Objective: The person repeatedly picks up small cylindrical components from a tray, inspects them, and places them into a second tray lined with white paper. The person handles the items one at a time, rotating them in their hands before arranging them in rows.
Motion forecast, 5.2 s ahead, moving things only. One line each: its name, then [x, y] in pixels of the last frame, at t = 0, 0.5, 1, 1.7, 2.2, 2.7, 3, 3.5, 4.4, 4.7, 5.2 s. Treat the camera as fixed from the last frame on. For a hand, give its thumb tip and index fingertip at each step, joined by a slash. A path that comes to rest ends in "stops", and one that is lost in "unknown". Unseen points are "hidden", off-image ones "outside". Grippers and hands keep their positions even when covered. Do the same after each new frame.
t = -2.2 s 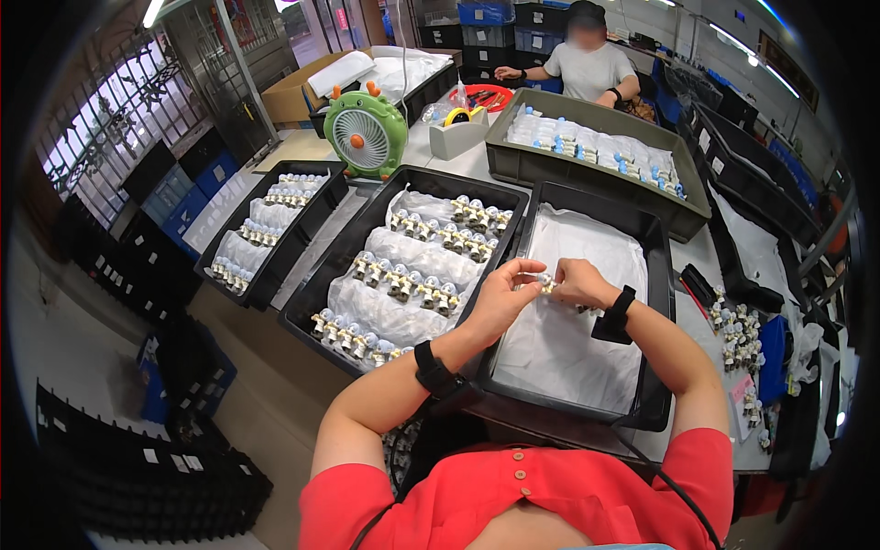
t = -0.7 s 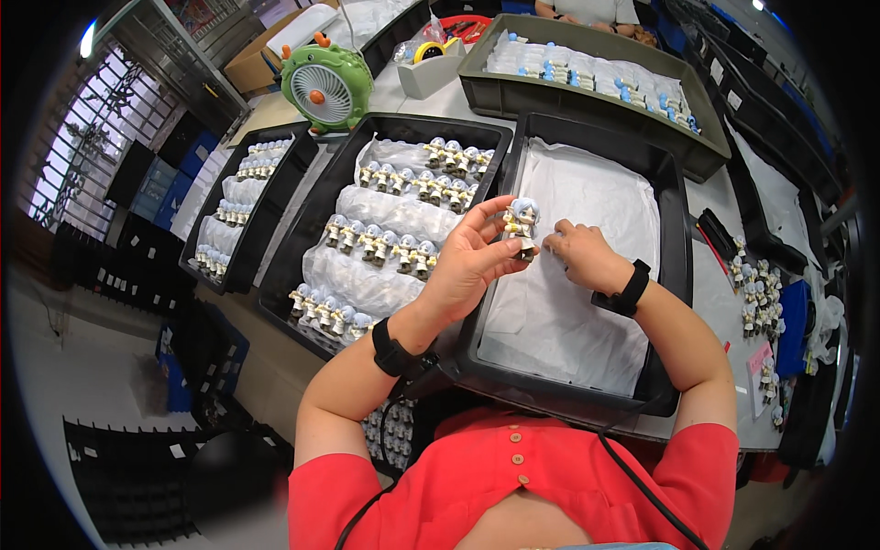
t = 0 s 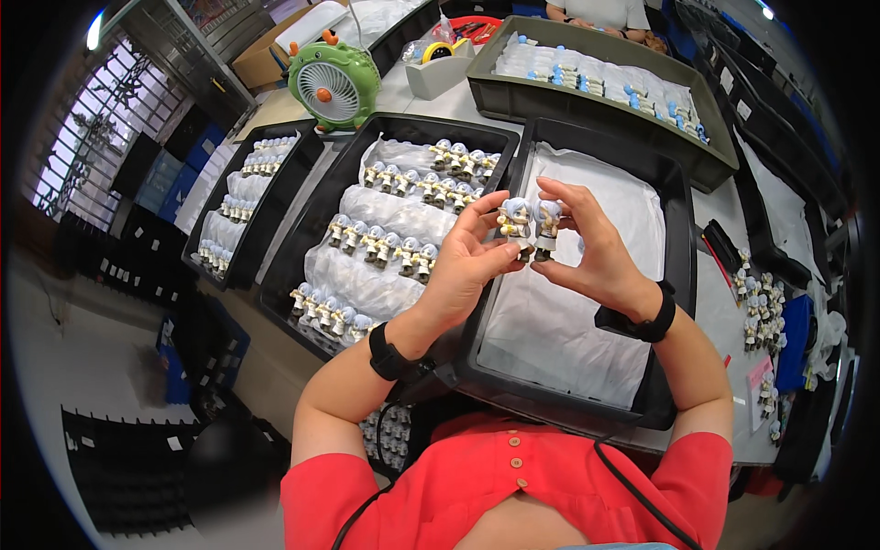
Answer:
small blue-haired figurine: [516, 227] [500, 231] [492, 228] [488, 227] [488, 226] [503, 239] [506, 239] [502, 237] [497, 240] [493, 238] [398, 149]
small blue-haired figurine: [547, 228] [550, 224] [548, 228] [549, 222] [544, 227] [544, 236] [536, 243] [534, 243] [526, 250] [526, 250] [429, 154]
left hand: [516, 243]/[504, 195] [493, 217]/[510, 202] [474, 206]/[513, 203] [464, 200]/[521, 199] [465, 201]/[518, 203] [498, 218]/[517, 210] [510, 228]/[517, 210] [531, 255]/[518, 212] [531, 258]/[518, 219] [522, 251]/[514, 221] [426, 153]/[412, 140]
right hand: [543, 261]/[542, 180] [557, 263]/[538, 177] [581, 247]/[536, 187] [581, 242]/[539, 184] [560, 264]/[541, 187] [542, 274]/[539, 197] [535, 280]/[530, 203] [531, 279]/[526, 208] [524, 288]/[515, 219] [522, 287]/[516, 218] [530, 278]/[529, 204]

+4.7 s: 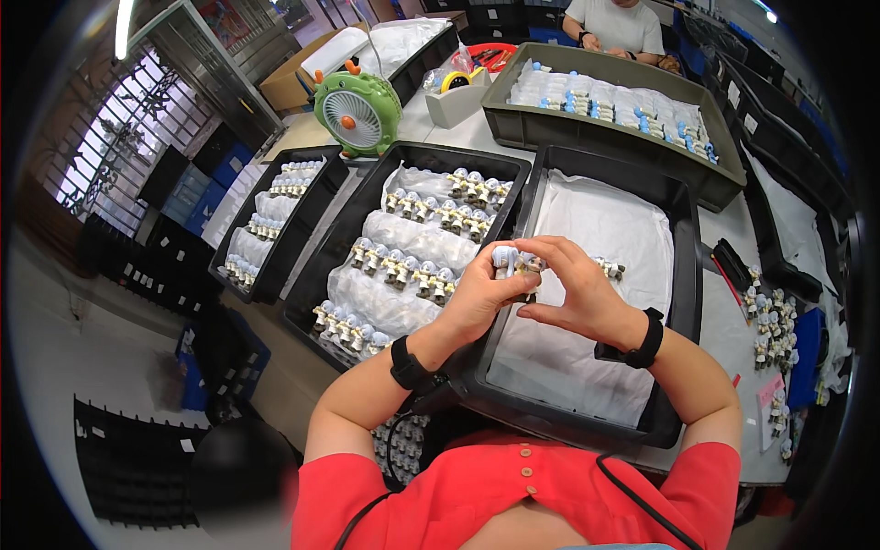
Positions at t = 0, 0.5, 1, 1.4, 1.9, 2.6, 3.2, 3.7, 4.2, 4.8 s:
small blue-haired figurine: [503, 263] [420, 176] [418, 165] [426, 171] stops
small blue-haired figurine: [528, 272] [452, 181] [442, 168] [448, 174] stops
small blue-haired figurine: [609, 269] [609, 269] [609, 269] [609, 269] [609, 269] [609, 269] [643, 274] [634, 272] [598, 263] [543, 256]
left hand: [529, 274]/[524, 247] [444, 181]/[431, 168] [435, 172]/[425, 157] [440, 178]/[430, 164] [439, 176]/[421, 163] [430, 175]/[420, 171] [435, 180]/[425, 163] [448, 186]/[439, 188] [445, 173]/[436, 160] [537, 275]/[538, 229]
right hand: [528, 308]/[522, 243] [534, 300]/[533, 230] [546, 293]/[541, 234] [541, 299]/[535, 262] [538, 323]/[529, 301] [556, 319]/[547, 292] [651, 291]/[652, 253] [645, 288]/[647, 269] [613, 272]/[612, 260] [556, 277]/[551, 261]

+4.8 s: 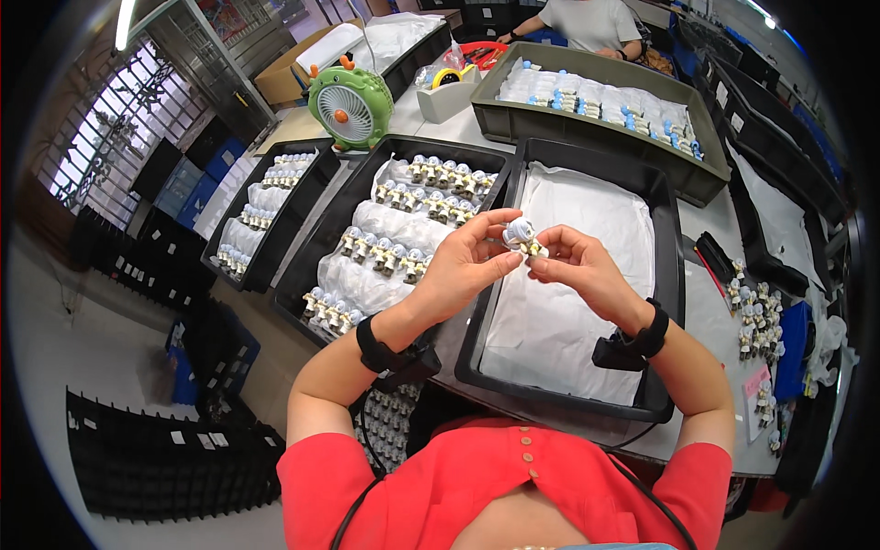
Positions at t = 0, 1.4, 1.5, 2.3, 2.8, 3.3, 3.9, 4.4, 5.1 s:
small blue-haired figurine: [525, 241] [526, 249] [526, 249] [520, 253] [525, 252] [527, 245] [521, 261] stops
left hand: [520, 258]/[521, 216] [509, 248]/[519, 231] [508, 248]/[519, 232] [503, 242]/[515, 233] [508, 246]/[515, 226] [513, 253]/[515, 225] [527, 278]/[529, 238] [515, 262]/[524, 227] [518, 265]/[519, 220]
right hand: [538, 261]/[533, 247] [536, 277]/[539, 260] [535, 277]/[539, 260] [543, 261]/[535, 254] [543, 262]/[532, 251] [548, 257]/[531, 249] [524, 299]/[533, 271] [525, 300]/[534, 264] [529, 292]/[536, 264]

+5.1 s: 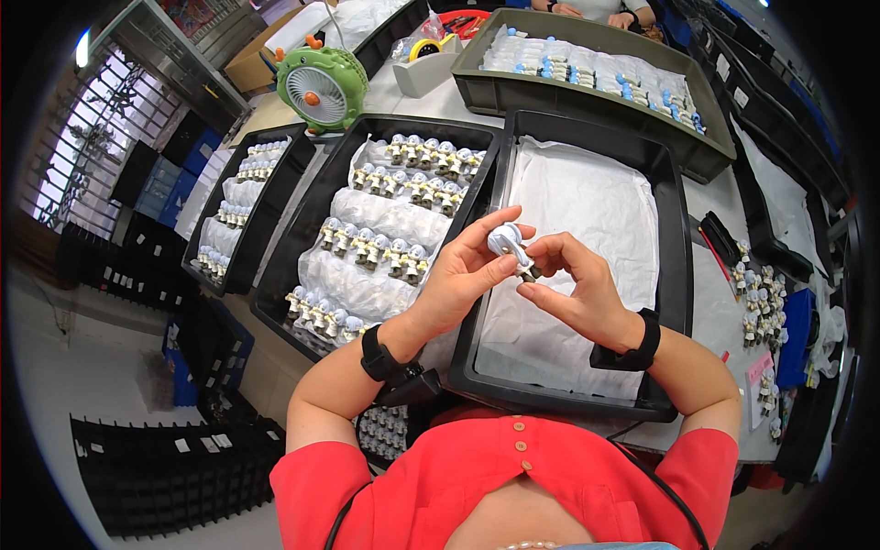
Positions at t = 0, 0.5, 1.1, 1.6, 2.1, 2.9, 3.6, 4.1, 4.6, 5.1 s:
small blue-haired figurine: [513, 250] [379, 139] [386, 146] [391, 147] [387, 145] [375, 155] stops
left hand: [513, 260]/[512, 206] [386, 143]/[377, 129] [387, 148]/[381, 134] [388, 153]/[384, 137] [389, 148]/[383, 134] [438, 381]/[445, 342] [501, 355]/[505, 329] [503, 358]/[506, 334] [500, 356]/[504, 332] [520, 312]/[508, 260]
right hand: [527, 289]/[534, 257] [532, 287]/[531, 266] [541, 285]/[538, 271] [541, 284]/[539, 273] [535, 288]/[532, 278] [634, 283]/[628, 259] [550, 334]/[539, 301] [545, 299]/[542, 294] [523, 287]/[509, 277] [524, 261]/[519, 228]

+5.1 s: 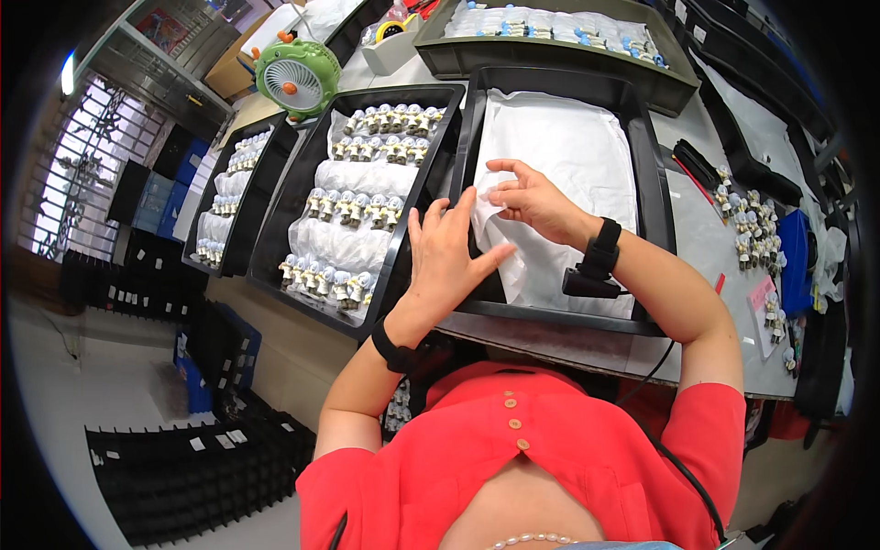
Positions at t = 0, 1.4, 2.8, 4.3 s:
white paper liner sheet: [558, 195] [563, 192] [560, 186] [692, 166]
left hand: [495, 242]/[475, 191] [478, 270]/[475, 264] [479, 195]/[505, 192] [549, 293]/[556, 263]
right hand: [492, 193]/[487, 168] [504, 179]/[494, 170] [506, 196]/[497, 190] [773, 179]/[752, 162]

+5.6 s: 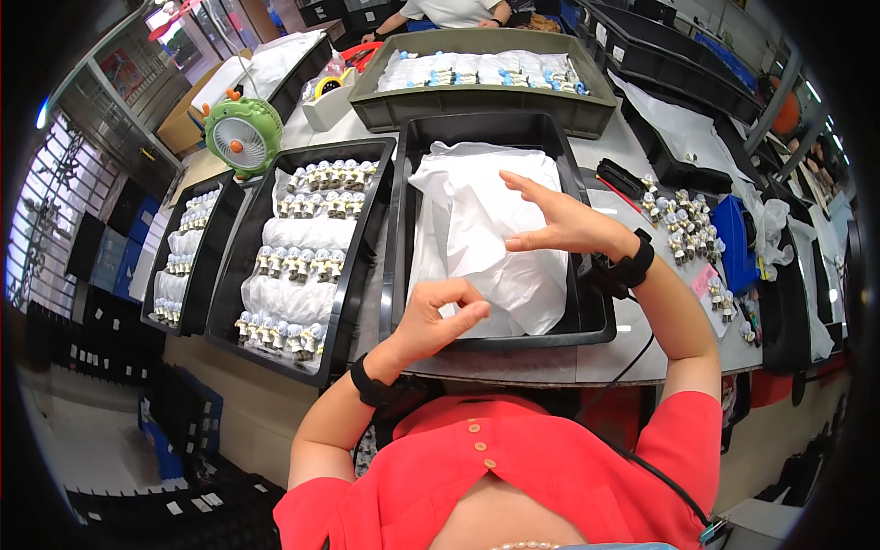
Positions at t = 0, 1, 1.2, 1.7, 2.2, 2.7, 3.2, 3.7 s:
white paper liner sheet: [485, 238] [489, 232] [488, 232] [491, 236] [505, 238] [494, 244] [513, 251] [702, 163]
black plastic tray: [492, 228] [492, 228] [492, 228] [492, 228] [492, 228] [490, 239] [501, 244] [693, 161]
left hand: [482, 307]/[476, 311] [488, 321]/[477, 307] [489, 322]/[476, 319] [485, 309]/[485, 270] [441, 335]/[449, 291] [397, 329]/[379, 287] [385, 351]/[362, 295] [507, 254]/[470, 151]
right hand: [511, 251]/[503, 175] [532, 233]/[531, 209] [531, 219]/[525, 187] [519, 205]/[525, 178] [526, 189]/[525, 155] [556, 226]/[570, 204] [575, 221]/[583, 209] [807, 237]/[795, 240]

